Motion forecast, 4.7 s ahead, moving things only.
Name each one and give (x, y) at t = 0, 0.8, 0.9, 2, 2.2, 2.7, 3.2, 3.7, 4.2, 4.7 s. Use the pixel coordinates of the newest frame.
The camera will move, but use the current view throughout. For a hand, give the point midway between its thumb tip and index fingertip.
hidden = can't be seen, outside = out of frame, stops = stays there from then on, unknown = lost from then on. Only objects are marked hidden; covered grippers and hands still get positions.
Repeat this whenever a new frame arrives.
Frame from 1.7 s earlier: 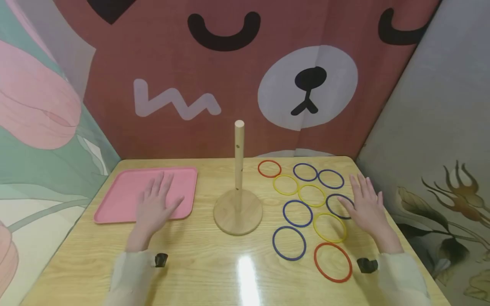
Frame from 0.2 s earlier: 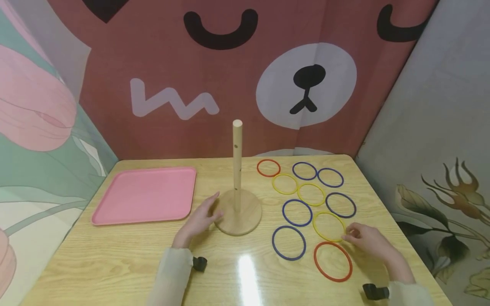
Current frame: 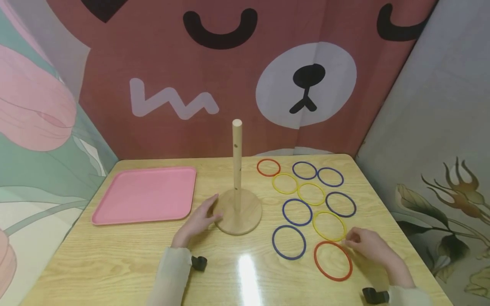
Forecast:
red plastic ring: (333, 261) (333, 260) (334, 261) (332, 252) (332, 246) (326, 228) (316, 210) (297, 184) (280, 152) (260, 129)
right hand: (347, 243) (348, 253) (349, 254) (347, 246) (347, 241) (343, 225) (334, 205) (316, 178) (299, 145) (281, 122)

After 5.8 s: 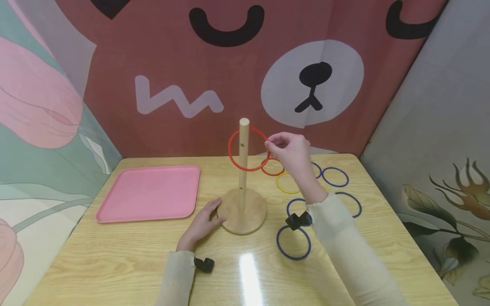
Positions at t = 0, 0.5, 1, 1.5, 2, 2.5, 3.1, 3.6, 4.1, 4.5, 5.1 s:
red plastic ring: (249, 149) (247, 162) (244, 180) (244, 193) (244, 202) (243, 208) stops
right hand: (268, 143) (265, 157) (260, 174) (259, 187) (258, 195) (256, 200) (255, 203) (257, 201) (265, 197) (275, 196) (296, 198)

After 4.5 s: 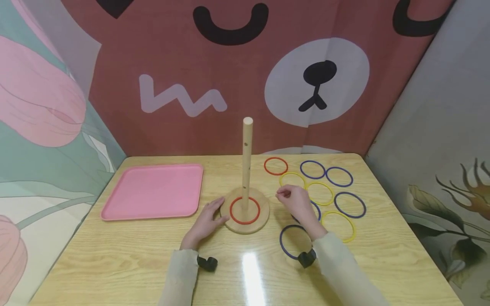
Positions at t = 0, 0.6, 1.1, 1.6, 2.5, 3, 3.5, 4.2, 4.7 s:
yellow plastic ring: (338, 227) (338, 227) (338, 227) (338, 227) (338, 226) (337, 228) (339, 229) (337, 213) (320, 181)
right hand: (279, 195) (300, 198) (320, 203) (337, 209) (357, 226) (356, 226) (358, 225) (358, 210) (339, 174)

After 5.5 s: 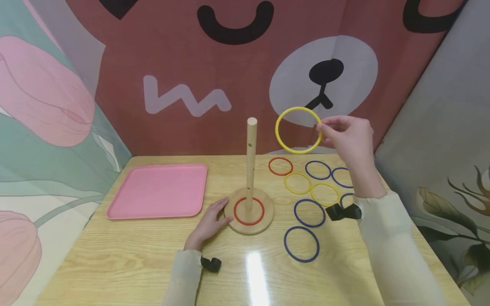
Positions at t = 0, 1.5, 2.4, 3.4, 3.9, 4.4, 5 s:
yellow plastic ring: (299, 130) (254, 174) (252, 205) (250, 210) stops
right hand: (322, 124) (269, 166) (265, 196) (263, 203) (267, 202) (273, 202) (293, 209)

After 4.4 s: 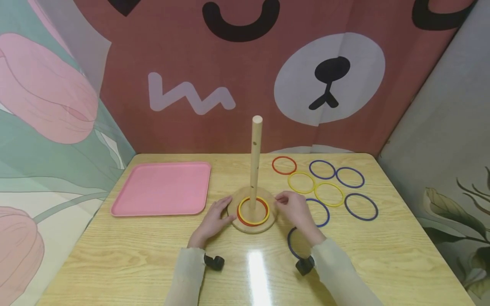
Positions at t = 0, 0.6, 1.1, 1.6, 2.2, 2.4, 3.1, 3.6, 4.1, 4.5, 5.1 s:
blue plastic ring: (305, 244) (305, 244) (305, 244) (305, 244) (308, 247) (307, 242) (303, 234) (302, 219) (304, 191) (303, 177) (292, 146)
right hand: (277, 202) (297, 209) (312, 224) (318, 236) (320, 237) (321, 233) (316, 223) (317, 208) (322, 182) (322, 168) (313, 135)

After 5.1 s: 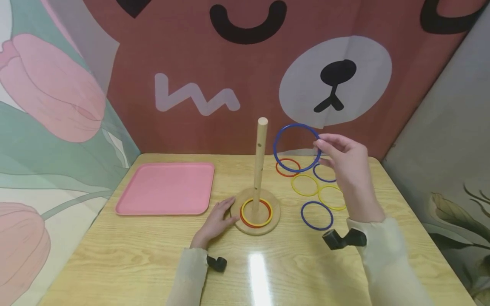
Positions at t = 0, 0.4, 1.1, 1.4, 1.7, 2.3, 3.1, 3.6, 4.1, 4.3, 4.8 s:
blue plastic ring: (297, 148) (281, 138) (266, 137) (265, 148) (266, 160) (269, 177) (262, 203) (260, 210) stops
right hand: (318, 137) (303, 128) (286, 127) (284, 138) (284, 150) (284, 169) (275, 195) (273, 202) (273, 207) (276, 205) (291, 203)

